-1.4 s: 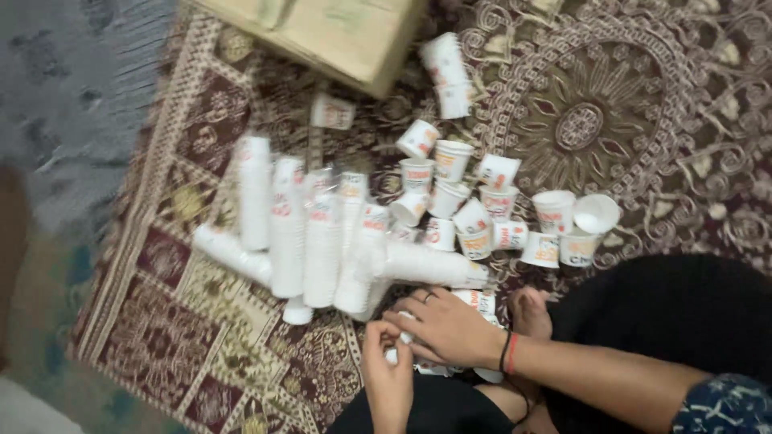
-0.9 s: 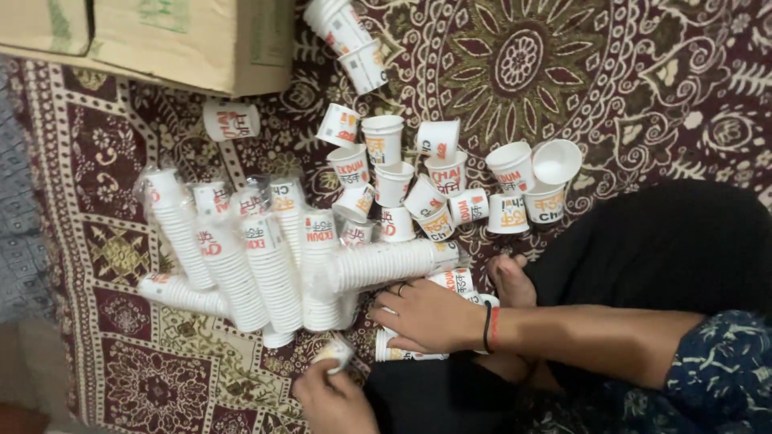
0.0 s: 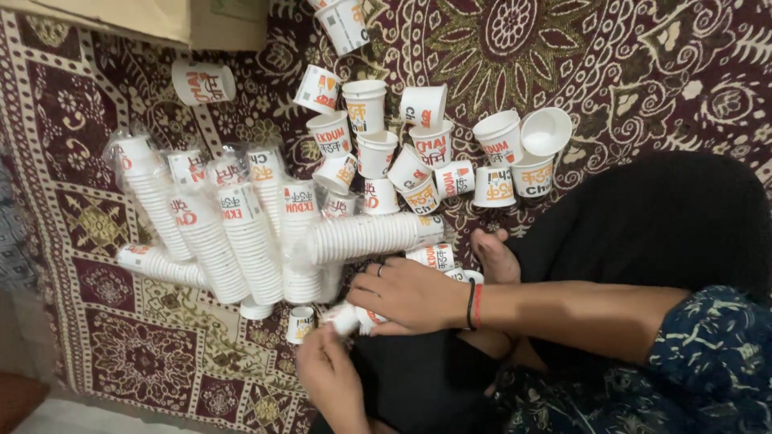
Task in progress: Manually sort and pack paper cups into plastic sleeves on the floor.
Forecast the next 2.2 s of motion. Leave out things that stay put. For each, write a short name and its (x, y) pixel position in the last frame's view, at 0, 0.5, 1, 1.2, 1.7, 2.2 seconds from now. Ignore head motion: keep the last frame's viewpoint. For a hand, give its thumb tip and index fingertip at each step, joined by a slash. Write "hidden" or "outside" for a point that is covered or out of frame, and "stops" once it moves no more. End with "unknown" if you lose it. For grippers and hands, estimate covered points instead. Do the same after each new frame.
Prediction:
small printed paper cup: (343, 318) (329, 332) stops
small printed paper cup: hidden hidden (395, 344) (378, 344) (339, 345) (294, 367)
left hand: (330, 329)/(333, 334) (417, 340)/(394, 320) (413, 341)/(388, 319) (399, 349)/(372, 322) (411, 341)/(384, 318) (427, 334)/(409, 315)
right hand: (374, 341)/(357, 302) (400, 331)/(335, 313) (404, 345)/(356, 322) (403, 349)/(393, 329) (386, 322)/(387, 302) (392, 330)/(396, 310)

